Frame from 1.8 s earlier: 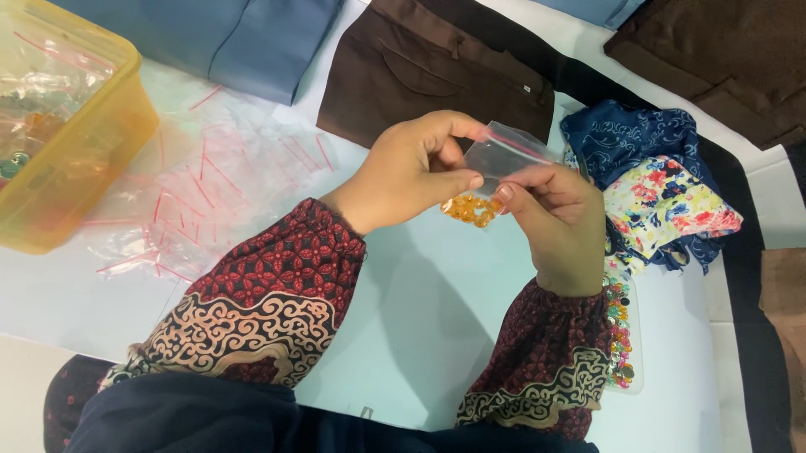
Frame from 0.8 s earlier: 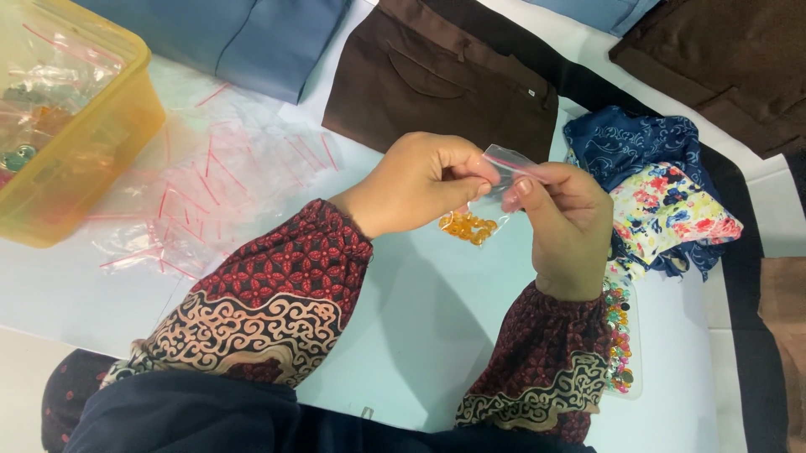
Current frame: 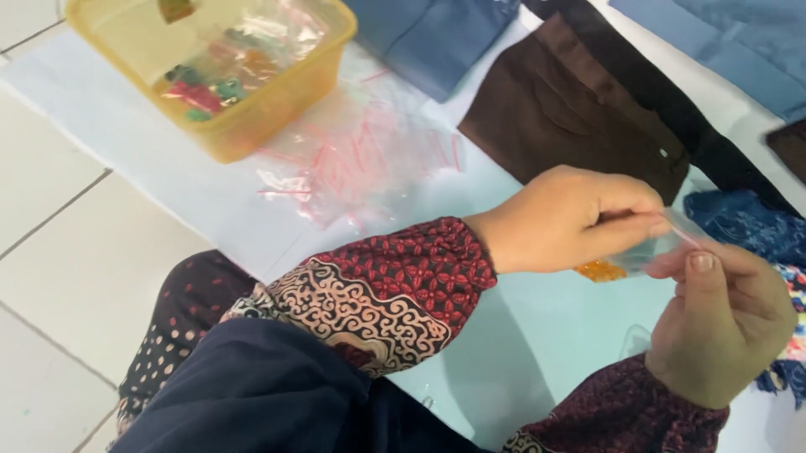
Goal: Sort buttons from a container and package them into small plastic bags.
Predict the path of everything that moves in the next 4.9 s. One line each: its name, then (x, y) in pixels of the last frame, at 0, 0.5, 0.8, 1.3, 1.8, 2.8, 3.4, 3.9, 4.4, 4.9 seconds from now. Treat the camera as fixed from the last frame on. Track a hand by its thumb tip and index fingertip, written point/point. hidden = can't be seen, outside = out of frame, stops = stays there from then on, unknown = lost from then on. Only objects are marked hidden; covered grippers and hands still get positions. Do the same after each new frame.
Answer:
small zip bag of orange buttons: (636, 248) (412, 197) (245, 38) (200, 57) hidden hidden hidden hidden hidden hidden
left hand: (659, 226)/(635, 244) (372, 207)/(383, 188) (180, 171)/(204, 161) (296, 243)/(303, 240) (416, 372)/(431, 350) (573, 378)/(595, 372) (573, 369)/(584, 369) stops
right hand: (701, 247)/(682, 242) (462, 175)/(461, 167) outside (358, 104)/(357, 87) (496, 341)/(491, 335) (663, 375)/(669, 357) (731, 398)/(724, 377) (757, 426)/(742, 396) (751, 428)/(725, 392) (755, 429)/(727, 389)

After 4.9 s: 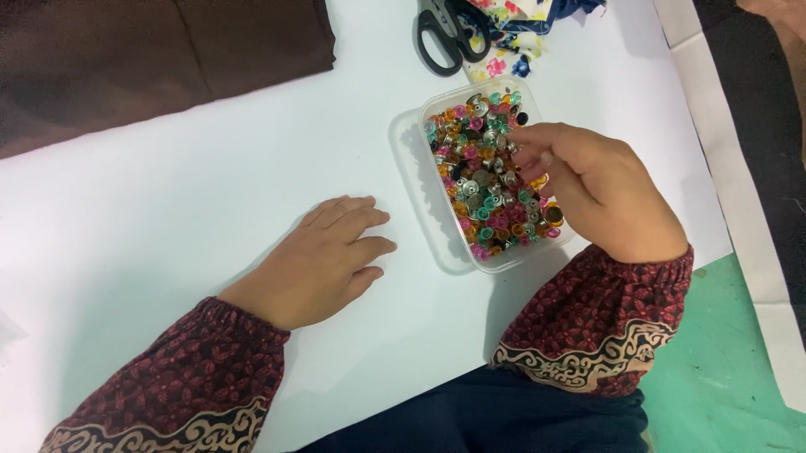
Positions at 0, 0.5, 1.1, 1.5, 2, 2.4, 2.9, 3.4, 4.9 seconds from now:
left hand: (375, 271)/(389, 248) (377, 271)/(391, 248) (389, 259)/(400, 245) (499, 216)/(498, 212) (502, 198)/(496, 194) (487, 193)/(482, 194) (476, 175)/(479, 173) (500, 181)/(519, 189) (500, 204)/(504, 192)
right hand: (564, 153)/(512, 132) (503, 218)/(458, 215) (581, 146)/(543, 139) (533, 190)/(529, 197) (527, 191)/(522, 179) (533, 192)/(523, 183) (558, 171)/(538, 162) (572, 171)/(551, 173) (546, 177)/(536, 165)

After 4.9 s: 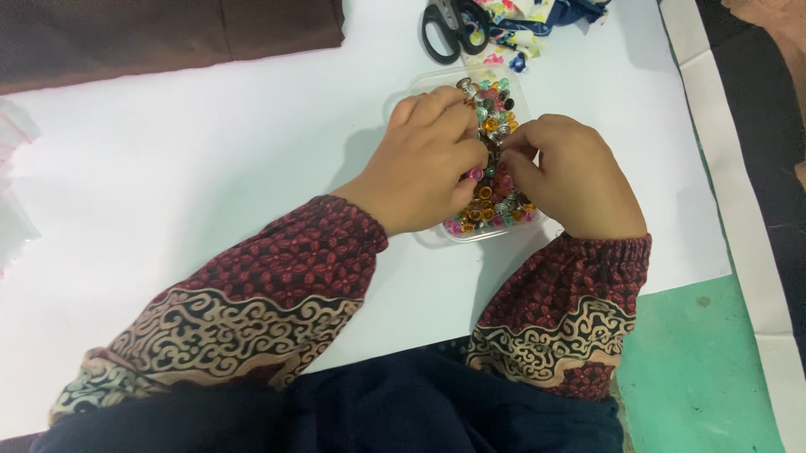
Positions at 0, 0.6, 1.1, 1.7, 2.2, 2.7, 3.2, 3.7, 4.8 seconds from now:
pink button: (476, 174) (218, 213) (200, 204) (193, 210) stops
pink button: (502, 150) (251, 197) (238, 198) (231, 210) stops
pink button: hidden hidden hidden hidden hidden hidden hidden (468, 125) (181, 205)
left hand: (469, 178)/(472, 165) (210, 218)/(208, 214) (194, 213)/(193, 193) (426, 136)/(440, 143) (419, 125)/(431, 92) (426, 132)/(429, 127) (429, 139)/(430, 130) (438, 136)/(440, 131) (149, 224)/(144, 216)
right hand: (513, 155)/(507, 145) (232, 207)/(227, 211) (211, 213)/(183, 202) (509, 96)/(483, 90) (499, 164)/(452, 163) (470, 111)/(444, 100) (465, 117)/(451, 111) (467, 120)/(451, 109) (181, 229)/(154, 225)

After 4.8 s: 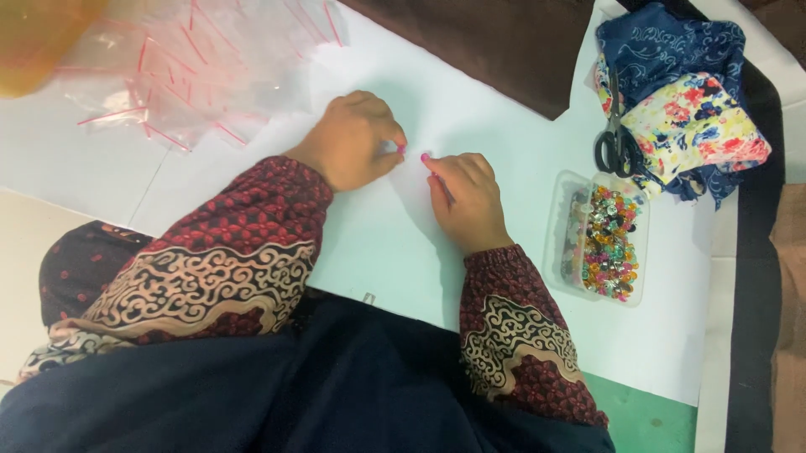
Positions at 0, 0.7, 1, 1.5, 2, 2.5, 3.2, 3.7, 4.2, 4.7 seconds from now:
pink button: (401, 150) (429, 158) stops
pink button: (426, 157) (447, 168) stops
pink button: hidden hidden hidden hidden hidden hidden (488, 140) (426, 147) stops
pink button: hidden hidden hidden hidden hidden hidden (564, 179) (451, 175) stops
left hand: (398, 156)/(401, 149) (430, 163)/(437, 159) (540, 199)/(546, 195) (629, 211)/(630, 218) (621, 212)/(619, 210) (626, 209)/(624, 207) (479, 144)/(485, 141) (423, 150)/(424, 148) (413, 131)/(431, 130) (566, 222)/(556, 216)
right hand: (432, 175)/(424, 163) (523, 200)/(525, 192) (663, 211)/(659, 198) (652, 232)/(640, 229) (642, 235)/(630, 226) (647, 231)/(635, 226) (576, 180)/(576, 187) (458, 175)/(452, 179) (469, 177)/(468, 180) (655, 201)/(657, 197)

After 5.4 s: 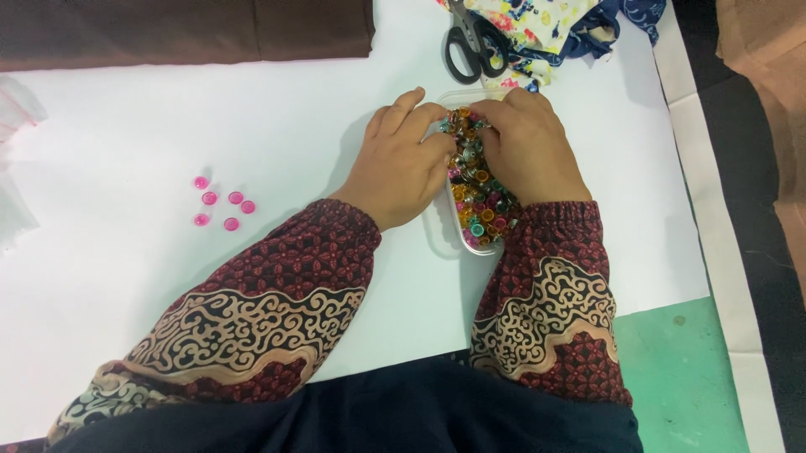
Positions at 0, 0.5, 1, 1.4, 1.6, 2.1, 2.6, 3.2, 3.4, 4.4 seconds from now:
pink button: hidden hidden hidden hidden hidden hidden (448, 169) (162, 176) (186, 199) (173, 205)
pink button: hidden hidden hidden (500, 134) (502, 135) (502, 119) (507, 112) (227, 187) (239, 190) (249, 197)
left hand: (445, 153)/(446, 151) (448, 164)/(449, 168) (445, 177)/(447, 174) (442, 169)/(449, 167) (445, 165)/(451, 165) (475, 157)/(475, 161) (441, 168)/(452, 164) (157, 183)/(168, 173) (176, 199)/(196, 200) (407, 220)/(373, 225)
right hand: (489, 131)/(477, 112) (497, 131)/(489, 117) (498, 154)/(479, 143) (510, 140)/(495, 126) (510, 142)/(497, 129) (513, 126)/(501, 113) (510, 122)/(504, 107) (228, 195)/(215, 185) (240, 196)/(225, 189) (483, 125)/(469, 126)

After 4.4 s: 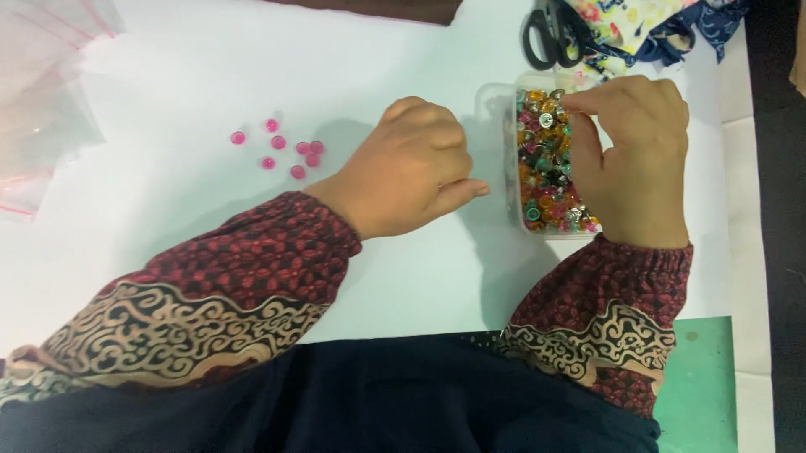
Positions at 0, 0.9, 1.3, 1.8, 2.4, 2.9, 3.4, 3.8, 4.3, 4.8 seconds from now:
pink button: hidden hidden hidden hidden (218, 76) (250, 128) stops
pink button: hidden hidden hidden (575, 138) (314, 130) (308, 129) (315, 130) stops
left hand: (486, 188)/(445, 189) (534, 183)/(530, 179) (542, 176)/(547, 180) (528, 189)/(533, 196) (217, 81)/(217, 76) (239, 126)/(268, 132) (239, 129)/(272, 113) (273, 139)/(316, 132) (483, 249)/(509, 211) (394, 284)/(403, 267)
right hand: (577, 104)/(565, 103) (560, 185)/(550, 183) (564, 174)/(560, 156) (584, 143)/(576, 140) (317, 131)/(313, 129) (308, 129)/(294, 123) (324, 118)/(292, 113) (462, 86)/(427, 85) (588, 128)/(567, 111) (451, 163)/(436, 165)

